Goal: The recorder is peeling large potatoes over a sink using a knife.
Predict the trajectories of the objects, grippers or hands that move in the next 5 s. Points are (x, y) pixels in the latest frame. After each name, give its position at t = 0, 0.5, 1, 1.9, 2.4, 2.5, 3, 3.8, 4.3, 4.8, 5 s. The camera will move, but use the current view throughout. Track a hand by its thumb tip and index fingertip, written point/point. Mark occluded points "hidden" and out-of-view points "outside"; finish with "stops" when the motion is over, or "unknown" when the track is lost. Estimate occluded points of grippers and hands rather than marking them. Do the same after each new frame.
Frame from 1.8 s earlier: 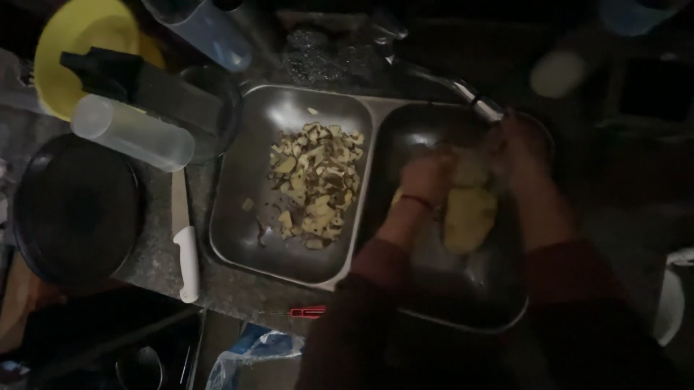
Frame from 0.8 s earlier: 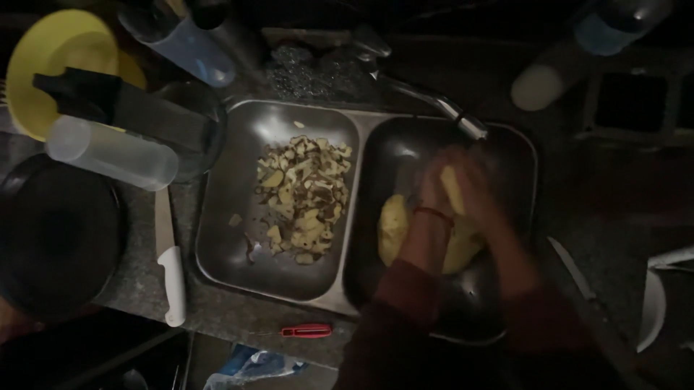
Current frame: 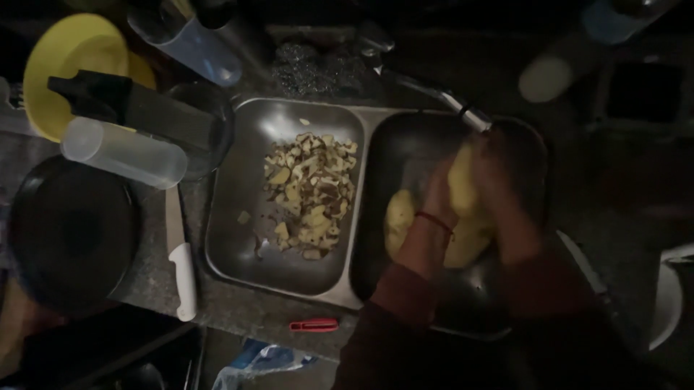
small peeled potato: (464, 179) (483, 182) (455, 155) (413, 185) stops
long peeled potato: (399, 223) (399, 223) (399, 223) (396, 223) (464, 180) (472, 186) (461, 177) (467, 182) (457, 165) (469, 168) (470, 175)
left hand: (448, 156)/(465, 152) (471, 138)/(473, 138) (440, 152)/(469, 149) (432, 223)/(404, 182) (437, 146)/(446, 145) (435, 144)/(445, 141) (442, 138)/(460, 139) (448, 147)/(476, 145) (435, 146)/(463, 142) (429, 150)/(455, 147) (430, 151)/(454, 148)
right hand: (478, 156)/(479, 150) (482, 183)/(479, 176) (454, 160)/(469, 150) (462, 157)/(455, 156) (462, 191)/(480, 163) (476, 175)/(481, 157) (454, 154)/(467, 142) (468, 135)/(473, 130) (478, 145)/(476, 143) (470, 173)/(486, 159) (477, 150)/(482, 146)

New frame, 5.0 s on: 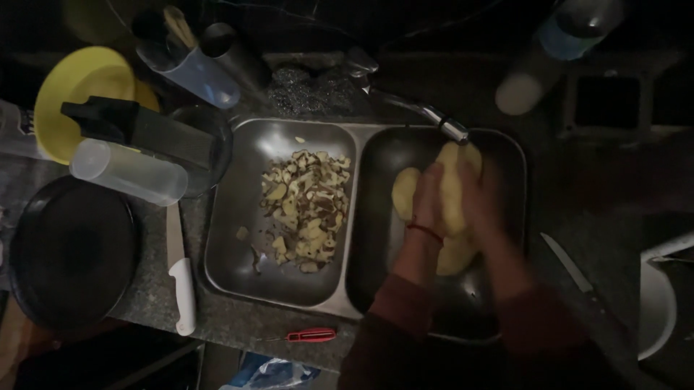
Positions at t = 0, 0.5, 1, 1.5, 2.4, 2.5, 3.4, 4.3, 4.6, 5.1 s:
small peeled potato: (406, 192) (406, 192) (406, 192) (406, 192) (409, 200) (410, 200) (395, 233) stops
long peeled potato: (458, 184) (442, 185) (456, 188) (428, 180) (404, 169) (388, 187) stops
large wide peeled potato: (457, 252) (457, 252) (457, 252) (457, 252) (457, 252) (444, 235) (436, 203) (440, 186) (443, 178) (438, 190)
left hand: (420, 163)/(444, 159) (418, 160)/(440, 155) (442, 148)/(460, 149) (422, 164)/(450, 156) (417, 176)/(414, 171) (406, 181)/(402, 174) (365, 166)/(380, 163) (446, 157)/(449, 154) (433, 154)/(452, 152) (441, 151)/(466, 153)
right hand: (465, 160)/(471, 157) (448, 172)/(458, 156) (457, 192)/(472, 164) (468, 155)/(469, 154) (451, 218)/(462, 194) (442, 235)/(463, 203) (443, 191)/(479, 176) (479, 154)/(474, 156) (473, 176)/(480, 160) (453, 168)/(461, 147)

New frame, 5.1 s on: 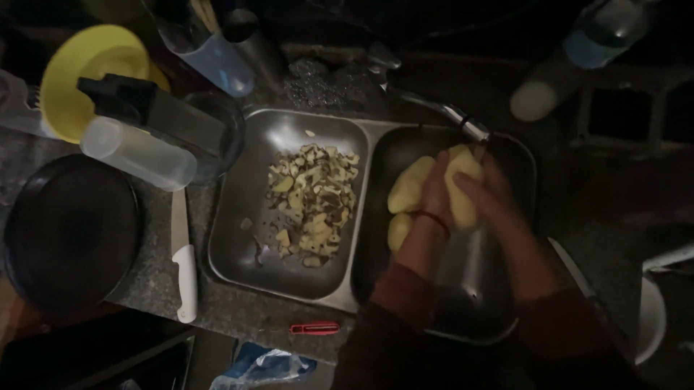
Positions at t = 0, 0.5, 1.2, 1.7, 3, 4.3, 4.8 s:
large wide peeled potato: (464, 186) (464, 195) (455, 184) (492, 195) (472, 179) (488, 172) (437, 183)
small dark-handled knife: (581, 284) (581, 284) (581, 284) (581, 284) (581, 284) (586, 266) (509, 199)
left hand: (449, 154)/(473, 157) (442, 156)/(469, 163) (444, 164)/(432, 153) (472, 154)/(473, 152) (446, 155)/(471, 154) (469, 148)/(481, 149) (422, 160)/(426, 163)
right hand: (462, 171)/(470, 151) (482, 150)/(465, 151) (495, 173)/(481, 171) (491, 202)/(515, 188) (473, 194)/(494, 164) (571, 294)/(590, 282) (510, 215)/(512, 208)

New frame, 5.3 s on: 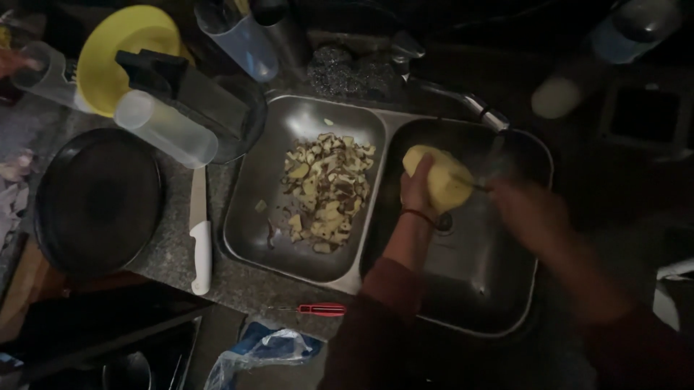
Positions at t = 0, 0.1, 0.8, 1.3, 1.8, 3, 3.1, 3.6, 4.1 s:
large wide peeled potato: (438, 177) (441, 177) (451, 175) (452, 191) (457, 188) (463, 228) stops
small dark-handled knife: (483, 187) (486, 194) (485, 210) (491, 210) (491, 172) (531, 162) (529, 190) hidden hidden
left hand: (426, 155)/(429, 155) (429, 155)/(429, 156) (445, 156)/(441, 151) (423, 172)/(443, 170) (431, 169)/(440, 172) (502, 147)/(511, 146) (507, 144)/(513, 141) (488, 135)/(502, 137) (500, 141)/(493, 149)
right hand: (497, 198)/(496, 193) (508, 207)/(496, 194) (500, 215)/(494, 213) (491, 219)/(484, 225) (500, 182)/(498, 179) (509, 179)/(512, 174) (509, 209)/(506, 212) (483, 139)/(463, 147) (512, 145)/(481, 148)

